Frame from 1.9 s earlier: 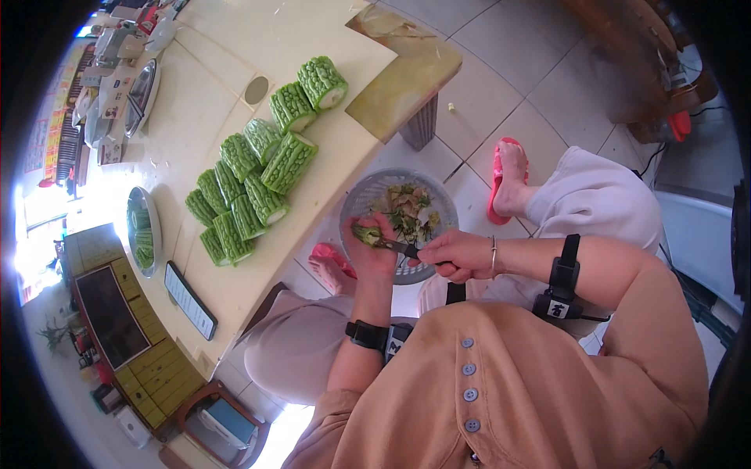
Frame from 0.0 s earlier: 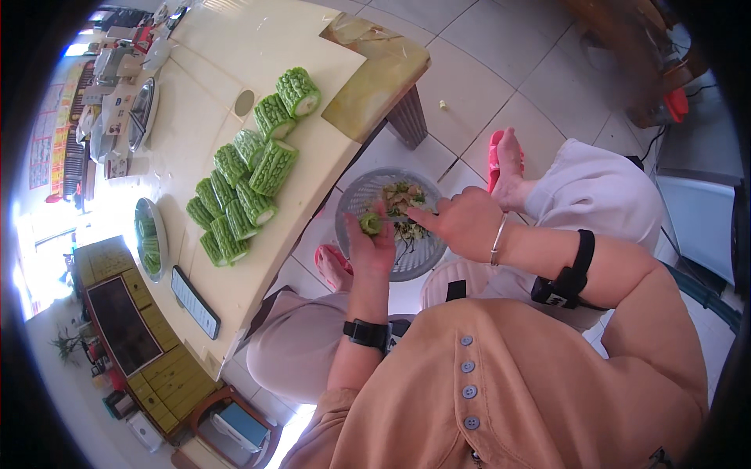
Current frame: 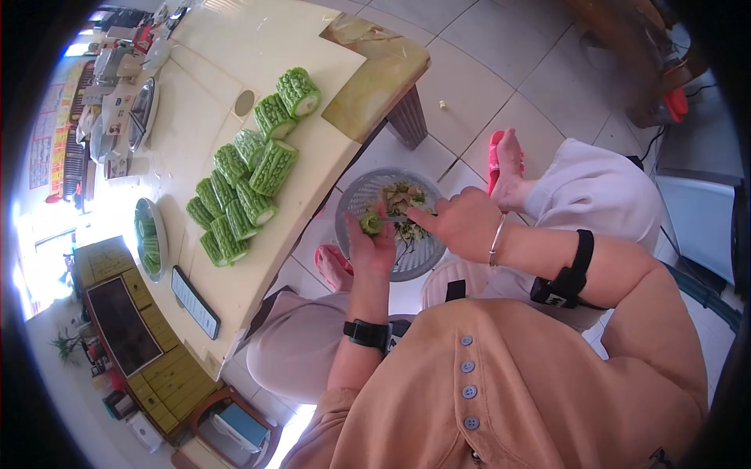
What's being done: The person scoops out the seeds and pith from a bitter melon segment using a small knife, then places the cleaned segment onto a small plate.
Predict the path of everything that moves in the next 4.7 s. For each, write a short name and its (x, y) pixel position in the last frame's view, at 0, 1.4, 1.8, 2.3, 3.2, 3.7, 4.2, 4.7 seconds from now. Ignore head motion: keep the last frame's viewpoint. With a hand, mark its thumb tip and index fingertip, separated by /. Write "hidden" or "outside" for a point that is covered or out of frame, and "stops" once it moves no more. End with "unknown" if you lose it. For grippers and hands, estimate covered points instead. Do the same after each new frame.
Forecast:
small black-handled knife: (401, 218) (397, 237) (405, 214) hidden hidden hidden (388, 235) hidden
bitter melon segment: (370, 223) (355, 230) (361, 222) (370, 228) (372, 229) (365, 227) (368, 233) (357, 227)
right hand: (444, 230)/(414, 214) (432, 246)/(414, 233) (446, 237)/(418, 216) (421, 240)/(421, 238) (416, 247)/(412, 242) (413, 251)/(410, 247) (420, 241)/(414, 240) (442, 238)/(432, 234)

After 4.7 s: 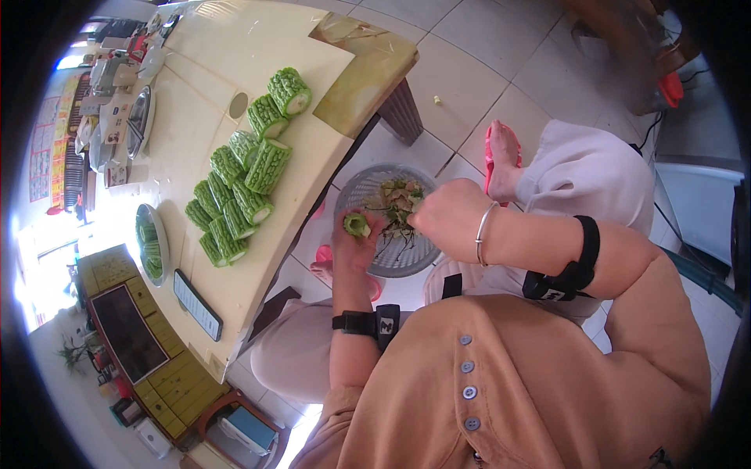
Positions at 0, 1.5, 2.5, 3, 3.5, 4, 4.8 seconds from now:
small black-handled knife: hidden (393, 225) (394, 228) (394, 230) (420, 215) (427, 209) (417, 212)
left hand: (346, 211)/(357, 211) (332, 208)/(345, 207) (323, 204)/(346, 199) (325, 203)/(339, 207) (330, 193)/(350, 198) (346, 192)/(355, 176) (352, 193)/(357, 189)
right hand: (440, 230)/(430, 226) (416, 234)/(401, 225) (436, 235)/(412, 215) (422, 243)/(405, 227) (454, 225)/(434, 214) (483, 222)/(468, 214) (451, 216)/(434, 209)

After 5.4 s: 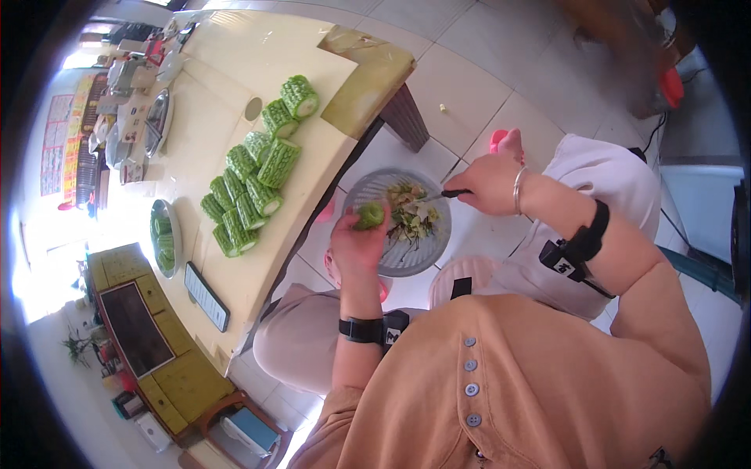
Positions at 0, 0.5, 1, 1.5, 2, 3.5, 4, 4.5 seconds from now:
small black-handled knife: (442, 195) (462, 193) (470, 181) (461, 171) (440, 161) (422, 218) (404, 219) (397, 222)
bitter melon segment: (370, 216) (364, 223) (362, 223) (190, 253) (166, 259) stops
bitter melon segment: (224, 240) (224, 240) (224, 240) (224, 240) (224, 240) (377, 255) (383, 249) (387, 253)
left hand: (353, 214)/(355, 201) (354, 220)/(343, 211) (360, 220)/(353, 203) (184, 248)/(184, 236) (165, 255)/(157, 267) (358, 254)/(370, 242) (362, 242)/(376, 247) (365, 243)/(376, 248)
right hand: (467, 200)/(449, 195) (490, 193)/(469, 189) (486, 175)/(487, 175) (496, 162)/(478, 161) (478, 162)/(460, 152) (439, 213)/(446, 215) (426, 217)/(417, 208) (420, 216)/(407, 207)

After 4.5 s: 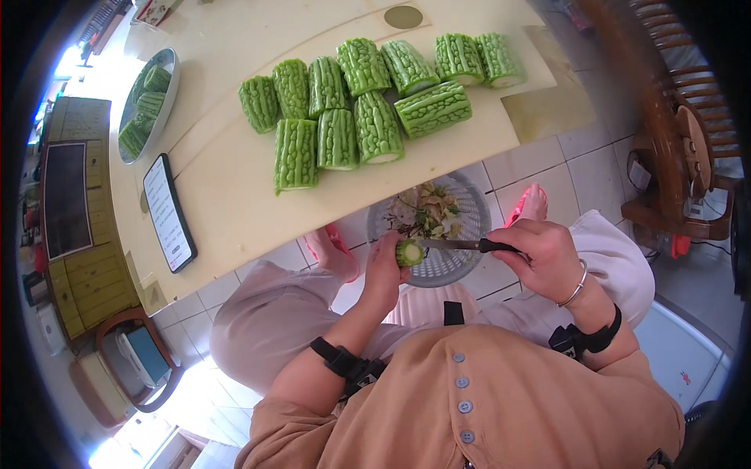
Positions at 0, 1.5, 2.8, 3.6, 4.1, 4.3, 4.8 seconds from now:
small black-handled knife: (475, 245) (490, 251) (468, 274) (496, 257) (484, 263) (478, 266) (466, 273)
bitter melon segment: (410, 253) (401, 251) (430, 275) (409, 257) (410, 261) (416, 266) (428, 274)
left hand: (395, 234)/(403, 244) (426, 250)/(411, 241) (447, 279)/(433, 269) (424, 253)/(412, 241) (423, 261)/(413, 247) (428, 265)/(419, 251) (436, 274)/(432, 257)
right hand: (502, 254)/(497, 239) (518, 261)/(511, 243) (490, 281)/(480, 271) (519, 270)/(509, 252) (510, 277)/(502, 261) (505, 281)/(496, 262) (492, 284)/(480, 272)

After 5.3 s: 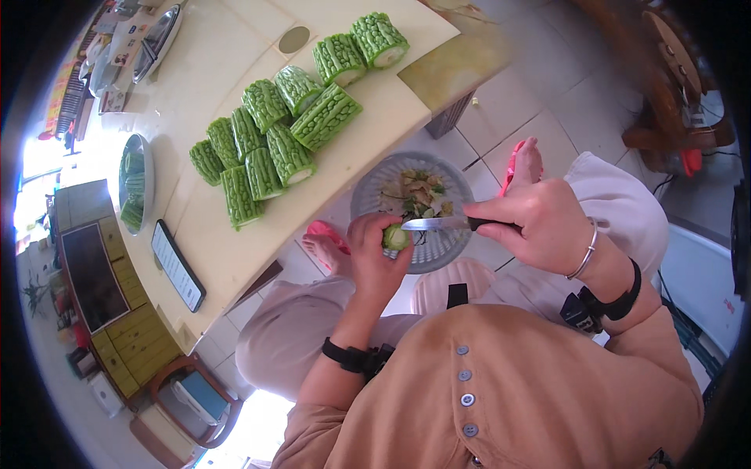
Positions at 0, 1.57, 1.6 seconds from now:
bitter melon segment: (395, 238) (416, 261) (417, 259)
left hand: (406, 238)/(396, 221) (425, 260)/(420, 249) (424, 258)/(419, 248)
right hand: (490, 230)/(479, 214) (457, 263)/(434, 253) (456, 263)/(434, 252)

